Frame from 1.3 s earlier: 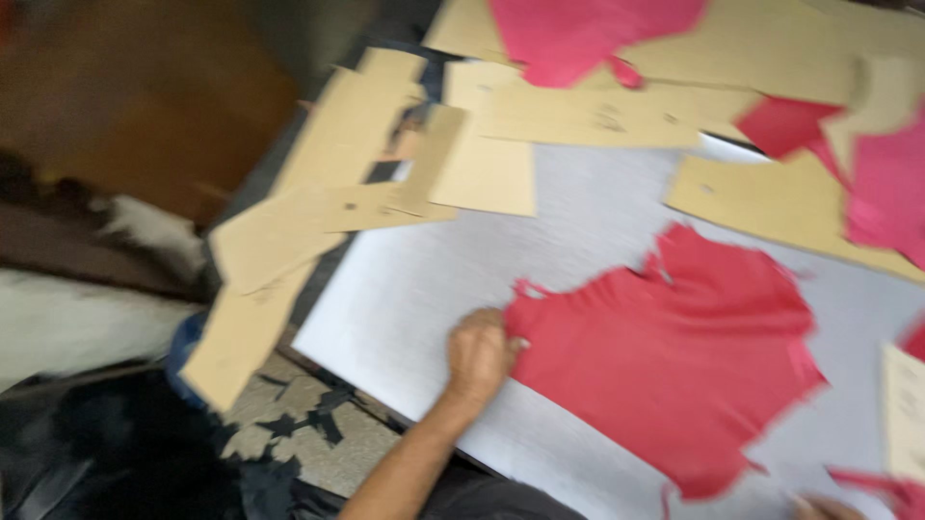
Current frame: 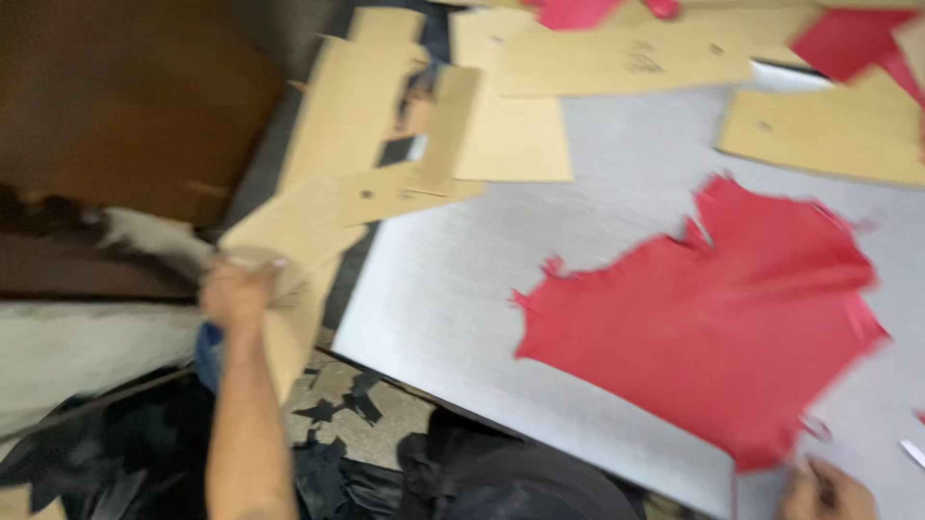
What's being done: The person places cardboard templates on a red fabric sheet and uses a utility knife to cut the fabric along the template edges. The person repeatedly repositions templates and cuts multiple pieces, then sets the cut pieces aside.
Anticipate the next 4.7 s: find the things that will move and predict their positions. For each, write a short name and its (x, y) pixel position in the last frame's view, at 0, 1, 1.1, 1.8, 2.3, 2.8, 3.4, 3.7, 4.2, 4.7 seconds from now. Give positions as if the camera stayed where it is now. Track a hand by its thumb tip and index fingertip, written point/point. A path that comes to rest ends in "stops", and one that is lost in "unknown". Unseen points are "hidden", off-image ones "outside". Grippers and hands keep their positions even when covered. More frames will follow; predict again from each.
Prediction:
rounded rectangular cardboard template: (291, 235) (658, 367) (654, 363) (644, 355) (662, 356) (631, 350) (651, 353) (650, 354) (642, 358) (646, 367)
metal utility knife: (915, 454) (915, 454) (915, 454) (915, 454) outside (704, 315) (818, 351) (832, 372) (725, 424) (578, 309)
left hand: (285, 258)/(216, 260) (560, 374)/(563, 328) (557, 384)/(564, 343) (560, 388)/(559, 345) (598, 397)/(596, 353) (661, 409)/(626, 317) (657, 415)/(639, 320) (657, 416)/(660, 326) (668, 419)/(707, 346) (663, 338)/(661, 338)
right hand: (808, 457)/(824, 461) (662, 446)/(684, 421) (658, 442)/(681, 418) (656, 435)/(679, 413) outside (684, 334)/(675, 306) (749, 382)/(732, 340) (771, 401)/(756, 359) (700, 457)/(711, 450) (575, 356)/(586, 347)

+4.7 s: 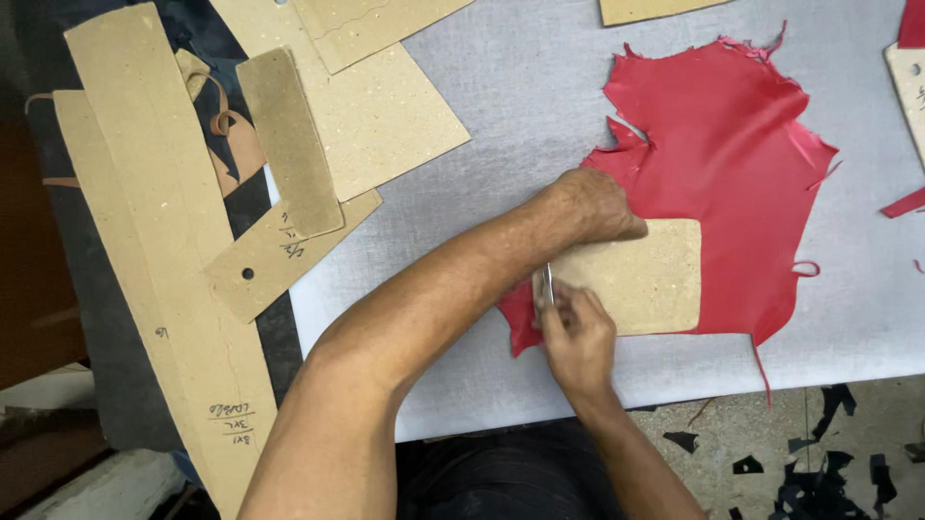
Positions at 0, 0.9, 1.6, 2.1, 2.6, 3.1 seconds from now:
rounded rectangular cardboard template: (619, 277) (622, 274) (605, 273) (576, 318) (491, 344) hidden
metal utility knife: (551, 296) (572, 355) (605, 345) (766, 307) (664, 264) (810, 232)
rectangular red fabric piece: hidden hidden hidden (601, 266) (589, 277) (524, 195)
left hand: (615, 234)/(611, 233) (562, 267)/(633, 246) (565, 272)/(621, 247) (567, 375)/(593, 283) (524, 273)/(490, 242) (489, 198)/(478, 178)
right hand: (550, 303)/(554, 287) (575, 357)/(563, 339) (619, 355)/(594, 333) (702, 303)/(713, 275) (629, 258)/(629, 252) (730, 238)/(738, 231)

